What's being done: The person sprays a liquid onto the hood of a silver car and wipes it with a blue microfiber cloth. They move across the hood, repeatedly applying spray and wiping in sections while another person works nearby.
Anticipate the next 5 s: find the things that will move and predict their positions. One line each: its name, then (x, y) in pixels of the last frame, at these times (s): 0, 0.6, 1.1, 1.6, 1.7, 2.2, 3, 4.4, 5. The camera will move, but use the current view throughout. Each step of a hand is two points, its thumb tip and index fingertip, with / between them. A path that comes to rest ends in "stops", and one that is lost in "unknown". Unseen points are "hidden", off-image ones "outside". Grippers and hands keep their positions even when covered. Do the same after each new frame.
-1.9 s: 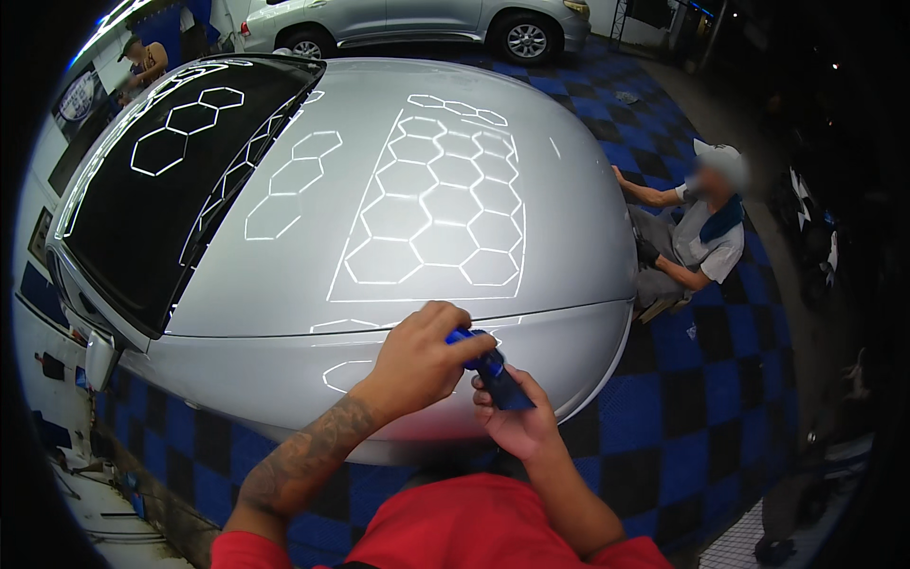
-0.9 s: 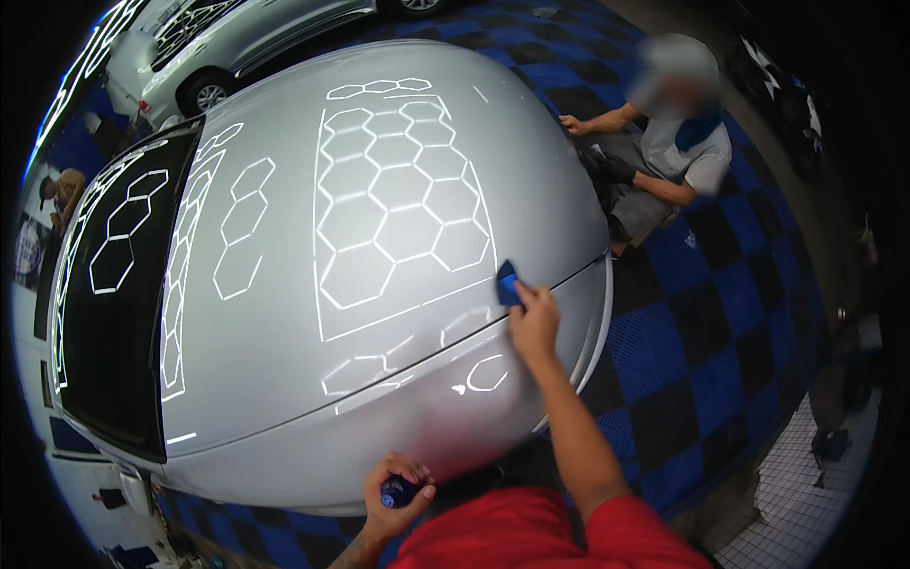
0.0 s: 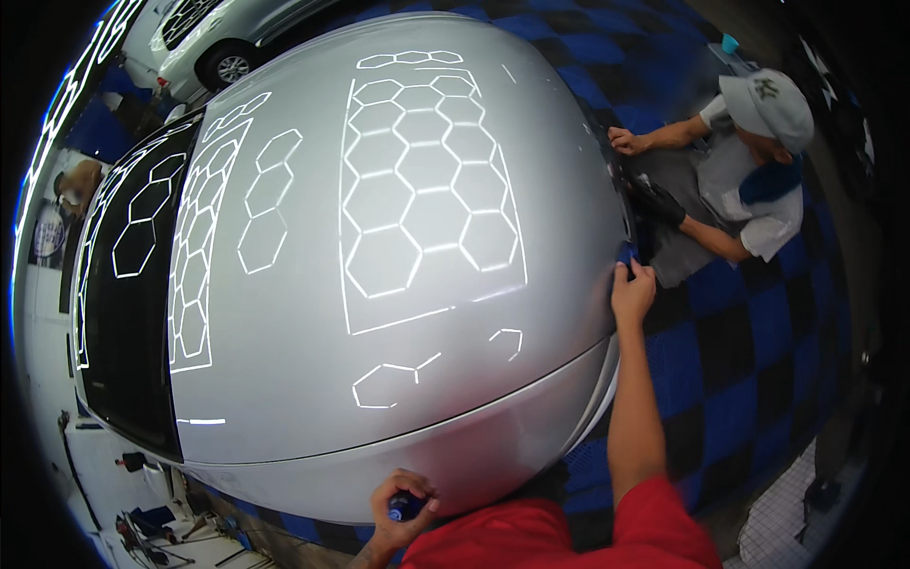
small blue bottle: (405, 505) (385, 523) (347, 564) outside outside (373, 558) (432, 565) outside outside
blue microfiber applicator pad: (627, 259) (479, 271) (295, 299) (568, 299) (488, 304) (531, 305) (632, 276) (494, 502) (639, 508)
left hand: (438, 501)/(419, 496) (414, 517)/(396, 514) (368, 558)/(355, 555) (352, 565)/(339, 561) (353, 566)/(339, 562) (402, 552)/(386, 547) (464, 554)/(447, 550) outside outside
right hand: (616, 263)/(625, 259) (483, 285)/(488, 285) (308, 318)/(312, 316) (543, 310)/(559, 301) (478, 321)/(487, 320) (536, 327)/(541, 305) (618, 279)/(630, 275) (510, 501)/(498, 488) (644, 507)/(630, 507)

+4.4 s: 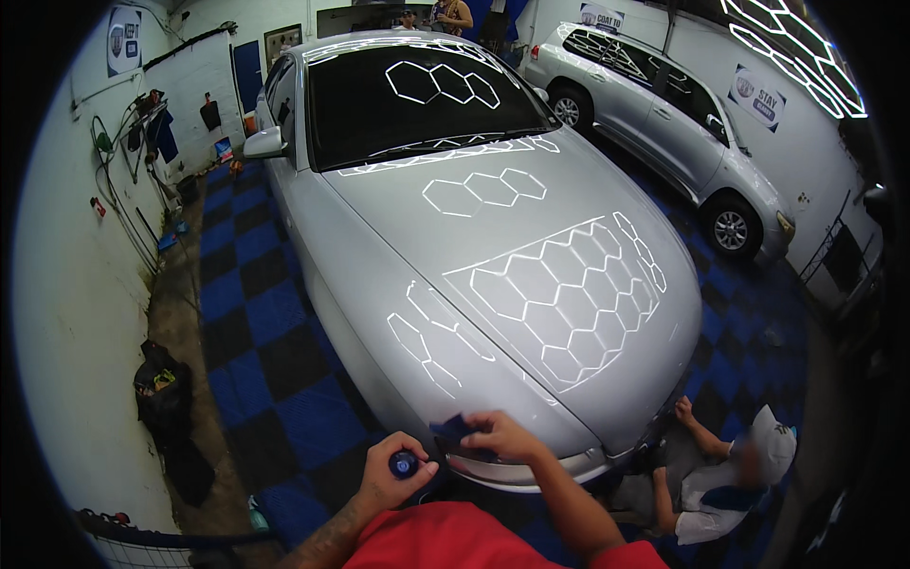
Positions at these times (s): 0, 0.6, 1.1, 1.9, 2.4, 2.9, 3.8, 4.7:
small blue bottle: (404, 464) outside outside outside hidden (830, 471) (808, 356) (751, 265)
blue microfiber applicator pad: (455, 432) (477, 565) outside hidden hidden (832, 469) (810, 346) (743, 252)
left hand: (433, 467)/(420, 460) outside outside outside unknown
right hand: (469, 440)/(465, 430) (483, 567)/(472, 558) outside unknown

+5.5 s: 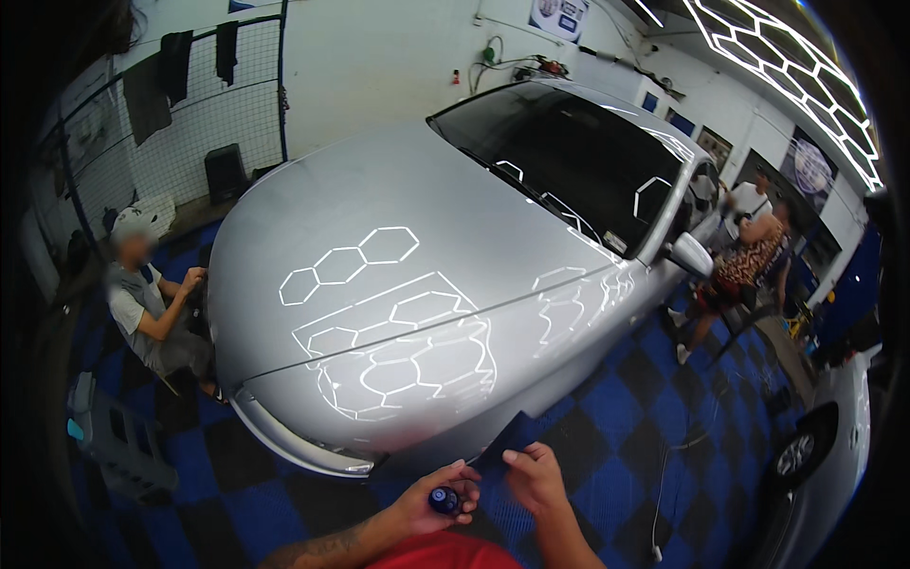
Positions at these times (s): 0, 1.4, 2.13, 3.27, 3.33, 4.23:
small blue bottle: (445, 499) (453, 218) (416, 293) (404, 319) (405, 316) (325, 380)
blue microfiber applicator pad: (506, 444) (464, 244) (487, 242) (515, 237) (521, 242) (417, 332)
left hand: (455, 465)/(473, 478) (457, 211)/(447, 213) (433, 289)/(419, 291) (420, 316)/(406, 309) (417, 312)/(404, 306) (338, 382)/(325, 368)
right hand: (507, 454)/(503, 440) (471, 238)/(456, 247) (496, 238)/(479, 244) (521, 231)/(499, 235) (535, 238)/(512, 239) (432, 328)/(410, 333)

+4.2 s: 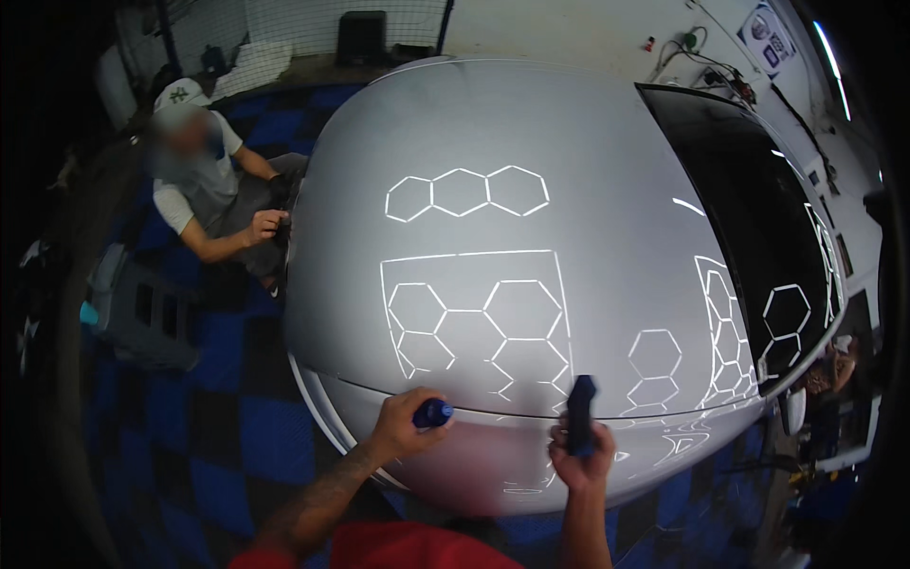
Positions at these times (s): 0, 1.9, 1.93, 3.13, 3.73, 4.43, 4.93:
small blue bottle: (432, 414) (448, 305) (443, 306) (423, 325) (425, 324) (419, 316) (416, 306)
blue microfiber applicator pad: (580, 415) (671, 315) (677, 302) (579, 164) (688, 196) (642, 197) (538, 202)
left hand: (449, 422)/(440, 399) (469, 311)/(456, 300) (466, 311)/(453, 300) (441, 321)/(423, 312) (445, 323)/(427, 313) (437, 315)/(424, 305) (433, 306)/(421, 297)
right hand: (601, 423)/(571, 409) (677, 324)/(670, 319) (682, 308)/(675, 304) (580, 176)/(580, 177) (685, 205)/(687, 202) (647, 211)/(644, 205) (552, 221)/(549, 219)

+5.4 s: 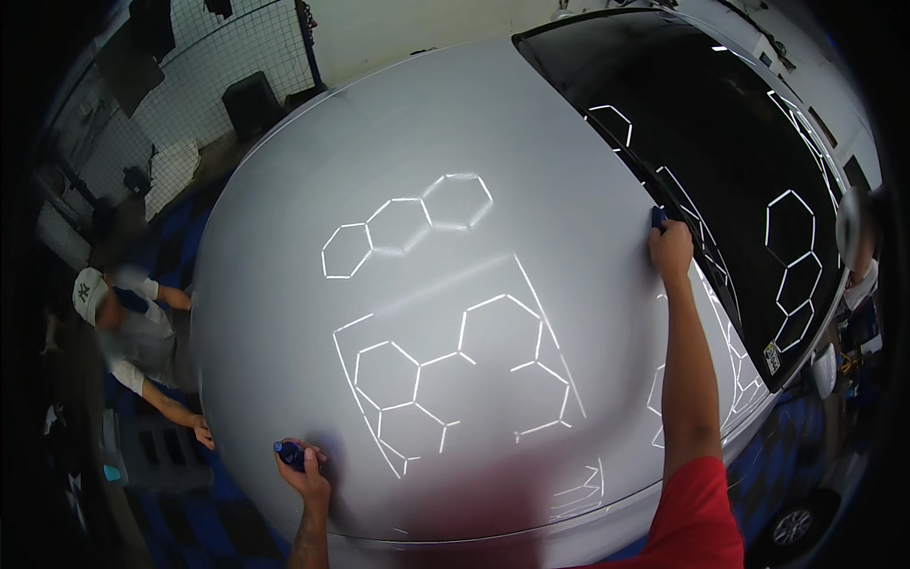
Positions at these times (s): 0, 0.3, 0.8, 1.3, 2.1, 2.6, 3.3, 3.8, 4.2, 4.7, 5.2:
blue microfiber applicator pad: (660, 220) (385, 291) (406, 344) (686, 279) (651, 283) (602, 259) (567, 325) (453, 193) (497, 347) (414, 275) (347, 248)
left hand: (308, 450)/(297, 442) (314, 451)/(302, 442) (314, 444)/(303, 438) (290, 441)/(281, 432) (296, 456)/(286, 444) (301, 455)/(289, 444) (305, 452)/(294, 443) (309, 449)/(298, 440) (315, 450)/(304, 440) (317, 447)/(306, 436) (328, 439)/(315, 431)
right hand: (650, 230)/(657, 227) (415, 291)/(408, 286) (438, 348)/(418, 341) (690, 292)/(686, 278) (667, 283)/(656, 271) (622, 260)/(610, 249) (587, 318)/(573, 308) (481, 201)/(468, 197) (523, 342)/(502, 334) (441, 276)/(426, 274) (374, 252)/(361, 249)

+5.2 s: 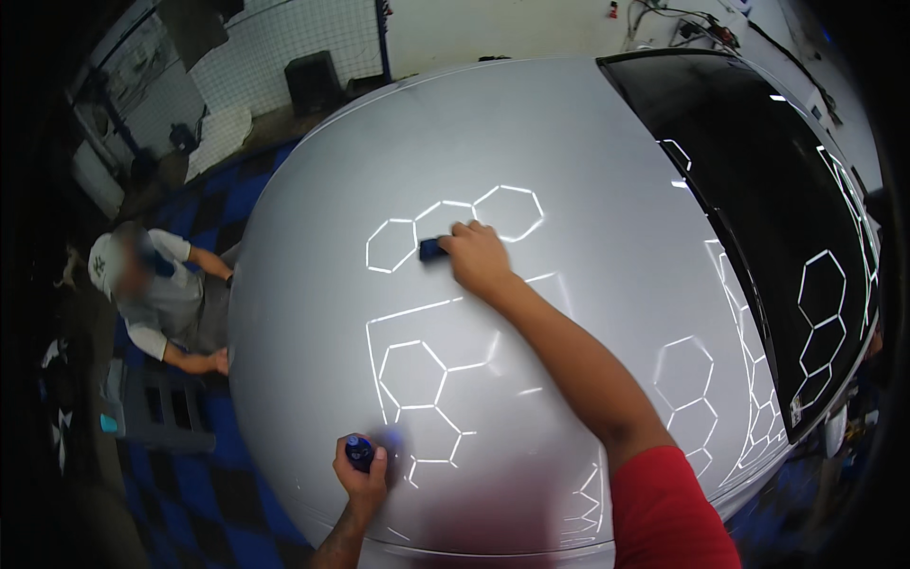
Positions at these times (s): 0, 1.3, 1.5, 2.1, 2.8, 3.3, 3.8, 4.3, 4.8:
small blue bottle: (360, 452) (476, 454) (470, 448) (473, 456) (477, 459) (473, 457) (479, 456) (477, 456) (472, 474)
blue microfiber applicator pad: (434, 249) (717, 242) (682, 239) (724, 268) (738, 296) (558, 370) (645, 350) (765, 338) (583, 408)
left hand: (385, 448)/(370, 437) (496, 453)/(483, 439) (496, 448)/(482, 435) (496, 455)/(482, 443) (500, 457)/(487, 446) (498, 456)/(484, 444) (503, 456)/(488, 445) (501, 454)/(488, 443) (497, 474)/(485, 460)
right hand: (463, 258)/(448, 253) (714, 252)/(713, 247) (678, 253)/(677, 252) (720, 279)/(719, 272) (735, 311)/(732, 302) (585, 391)/(576, 379) (648, 375)/(648, 370) (760, 350)/(759, 344) (603, 428)/(596, 417)

